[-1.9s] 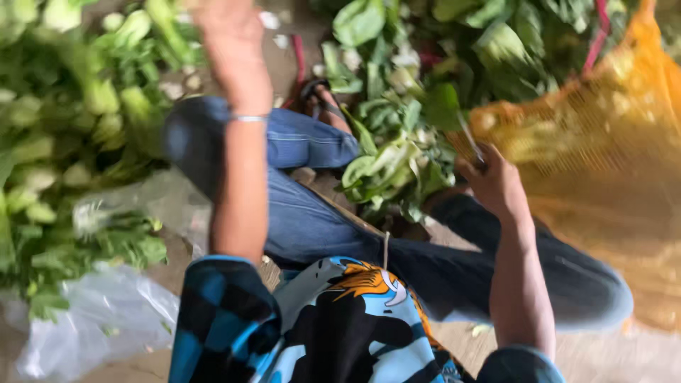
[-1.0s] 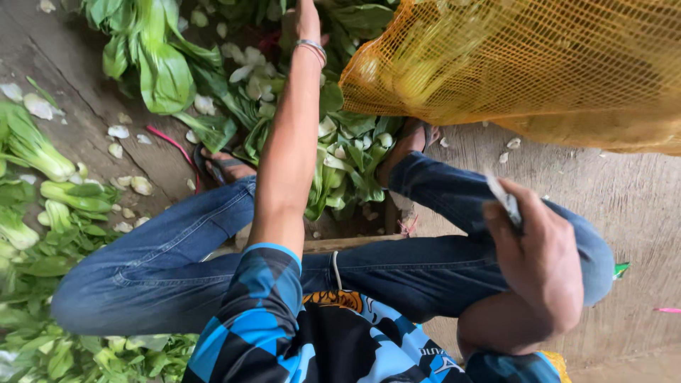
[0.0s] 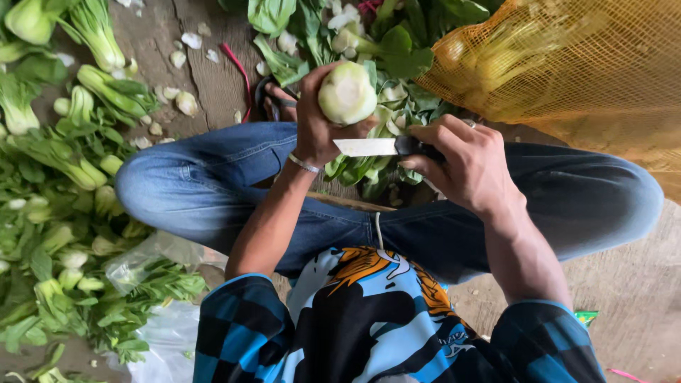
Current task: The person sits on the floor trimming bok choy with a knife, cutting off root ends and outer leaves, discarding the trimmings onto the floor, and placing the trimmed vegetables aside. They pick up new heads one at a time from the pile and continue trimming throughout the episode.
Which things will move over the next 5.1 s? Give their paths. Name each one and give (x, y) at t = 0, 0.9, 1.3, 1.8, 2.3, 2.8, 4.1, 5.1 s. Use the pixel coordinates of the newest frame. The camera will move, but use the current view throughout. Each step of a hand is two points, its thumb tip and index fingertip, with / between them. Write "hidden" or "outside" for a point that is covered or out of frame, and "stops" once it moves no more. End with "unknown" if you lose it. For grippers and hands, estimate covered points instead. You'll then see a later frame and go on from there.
black-handled knife: (388, 147) (369, 168) (384, 166) (405, 165) (447, 128) (411, 143) (515, 18) outside
bok choy head: (347, 94) (362, 132) (364, 146) (370, 165) (365, 155) (372, 145) (418, 97) hidden
left hand: (382, 123)/(340, 61) (385, 154)/(364, 105) (387, 181)/(371, 119) (385, 202)/(377, 135) (381, 196)/(370, 127) (389, 195)/(370, 117) (386, 65)/(395, 74) (385, 38)/(387, 44)
right hand: (406, 166)/(419, 133) (392, 181)/(403, 150) (401, 182)/(412, 151) (417, 178)/(426, 146) (451, 139)/(470, 130) (381, 174)/(401, 141) (478, 58)/(480, 36) (666, 157)/(676, 144)

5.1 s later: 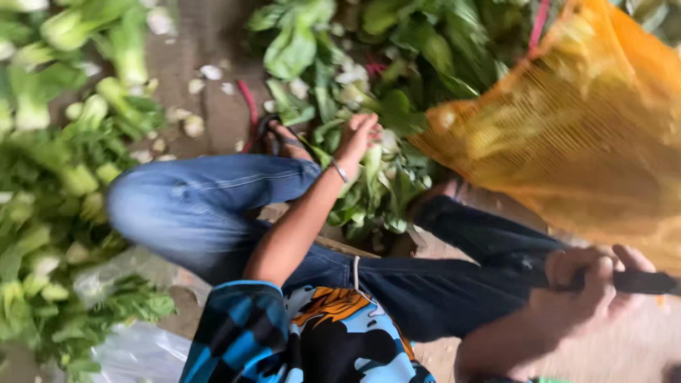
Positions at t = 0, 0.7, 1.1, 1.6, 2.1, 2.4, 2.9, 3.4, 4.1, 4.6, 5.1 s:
black-handled knife: (633, 282) (656, 334) (645, 317) (408, 236) (334, 223) (331, 234) (343, 246) (363, 223) (359, 216) (359, 207) (400, 195)
bok choy head: hidden (443, 70) (435, 64) (351, 143) (326, 189) (328, 200) (320, 221) (322, 228) (336, 225) (332, 206) (348, 188)
left hand: (374, 110)/(376, 114) (460, 50)/(427, 58) (452, 66)/(425, 45) (368, 176)/(349, 115) (341, 223)/(324, 168) (339, 236)/(327, 178) (336, 250)/(325, 197) (332, 262)/(325, 209) (344, 251)/(334, 199) (344, 212)/(325, 179) (356, 207)/(338, 167)
right hand: (598, 266)/(608, 255) (611, 320)/(616, 312) (578, 301)/(599, 287) (417, 249)/(434, 224) (346, 242)/(364, 224) (345, 252)/(362, 233) (353, 261)/(367, 240) (376, 240)/(392, 223) (344, 254)/(351, 210) (351, 227)/(374, 204) (392, 212)/(405, 193)

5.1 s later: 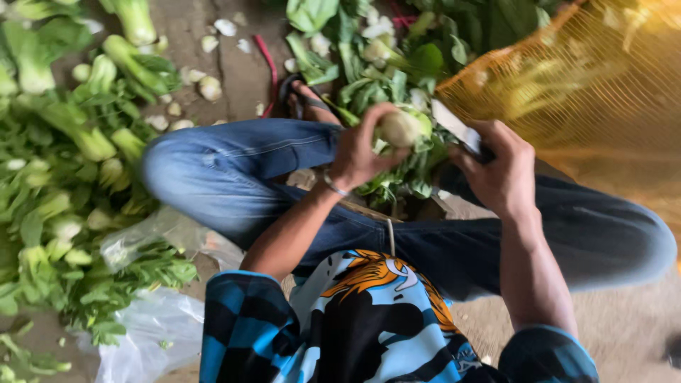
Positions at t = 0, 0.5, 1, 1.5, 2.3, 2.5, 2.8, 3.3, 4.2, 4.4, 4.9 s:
black-handled knife: (463, 132) (529, 107) (600, 158) outside (650, 202) (635, 176) (532, 137) (413, 141) (388, 157) (384, 162) (393, 161)
bok choy head: (401, 131) (383, 89) hidden hidden hidden hidden hidden hidden hidden hidden hidden
bok choy head: hidden hidden hidden hidden (461, 66) (460, 40) (397, 39) (365, 142) (374, 131) (373, 135) (364, 144)
left hand: (408, 151)/(392, 108) (395, 93)/(370, 61) (217, 20)/(238, 22) (467, 38)/(472, 33) (459, 83)/(466, 45) (449, 68)/(456, 22) (394, 75)/(380, 17) (346, 107)/(375, 98) (392, 140)/(363, 103) (387, 142)/(363, 105) (382, 148)/(353, 119)
right hand: (454, 150)/(468, 130) (506, 118)/(515, 109) (571, 146)/(577, 138) outside (636, 181)/(639, 175) (609, 169)/(622, 159) (508, 151)/(522, 134) (415, 163)/(430, 136) (400, 176)/(426, 155) (397, 181)/(421, 162) (400, 183)/(426, 159)

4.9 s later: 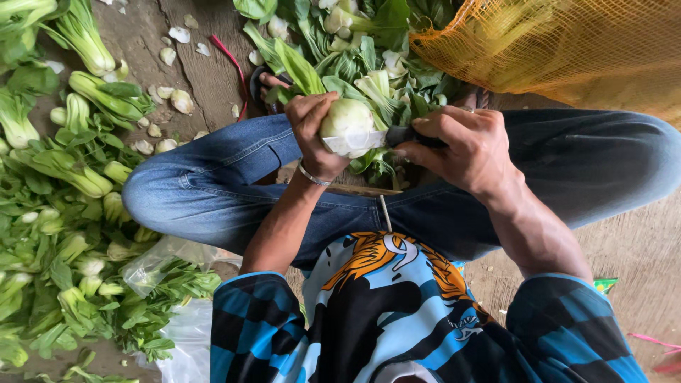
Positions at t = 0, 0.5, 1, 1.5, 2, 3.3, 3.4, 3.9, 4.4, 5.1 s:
black-handled knife: (381, 137) (383, 139) (416, 106) (434, 114) (484, 42) outside outside outside (645, 63) (471, 58)
bok choy head: (348, 126) (361, 136) (354, 132) (354, 91) (368, 94) hidden hidden hidden hidden hidden
large bok choy head: hidden hidden hidden hidden hidden (488, 8) (487, 11) (466, 9) (336, 40) (400, 126)
left hand: (369, 125)/(329, 102) (371, 137)/(340, 105) (387, 142)/(346, 91) (377, 101)/(344, 69) (356, 63)/(361, 65) (481, 17)/(487, 1) (466, 47)/outside (475, 44)/outside (356, 76)/outside (341, 72)/(349, 46)
right hand: (393, 158)/(415, 127) (400, 155)/(422, 129) (424, 118)/(439, 117) (452, 116)/(444, 121) (504, 50)/(477, 73) outside outside outside (672, 72)/(605, 81) (425, 98)/(428, 76)

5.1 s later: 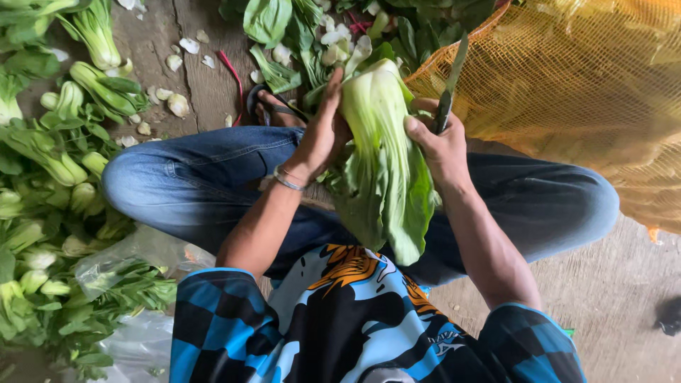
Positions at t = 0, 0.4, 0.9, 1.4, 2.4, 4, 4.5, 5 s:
black-handled knife: (447, 96) (437, 105) (451, 98) (441, 104) (412, 109) (375, 116) (448, 101) (438, 123)
large bok choy head: (381, 149) (371, 127) (376, 114) (316, 79) (357, 121) (323, 79) (304, 71) (329, 84)
loose bok choy leaf: hidden hidden hidden hidden hidden (331, 135) (380, 96) (416, 140)
left hand: (332, 92)/(342, 74) (351, 171)/(365, 90) (367, 159)/(360, 97) (344, 123)/(343, 137) (358, 135)/(341, 93) (310, 72)/(299, 60) (247, 60)/(232, 43) (243, 53)/(240, 48)
right hand: (405, 125)/(410, 108) (418, 141)/(407, 112) (410, 137)/(431, 97) (403, 157)/(429, 86) (374, 139)/(395, 99) (360, 135)/(369, 122) (410, 113)/(419, 106) (401, 127)/(410, 122)

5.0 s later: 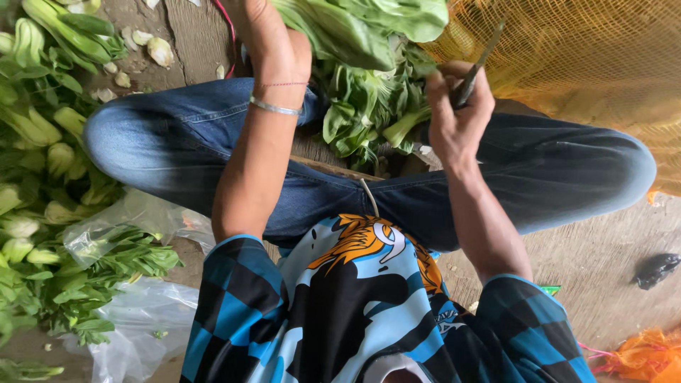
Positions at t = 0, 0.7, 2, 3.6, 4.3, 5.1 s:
black-handled knife: (473, 72) (429, 125) (417, 121) (539, 3) outside (547, 54)
large bok choy head: (346, 23) (387, 78) (359, 108) (407, 96) outside hidden
left hand: outside (383, 134)/(384, 35) (372, 139)/(338, 68) (354, 53)/(382, 48) outside (360, 59)/(325, 32)
right hand: (431, 75)/(440, 71) (449, 144)/(465, 115) (428, 140)/(444, 115) outside/(533, 4) outside (557, 70)/(520, 63)

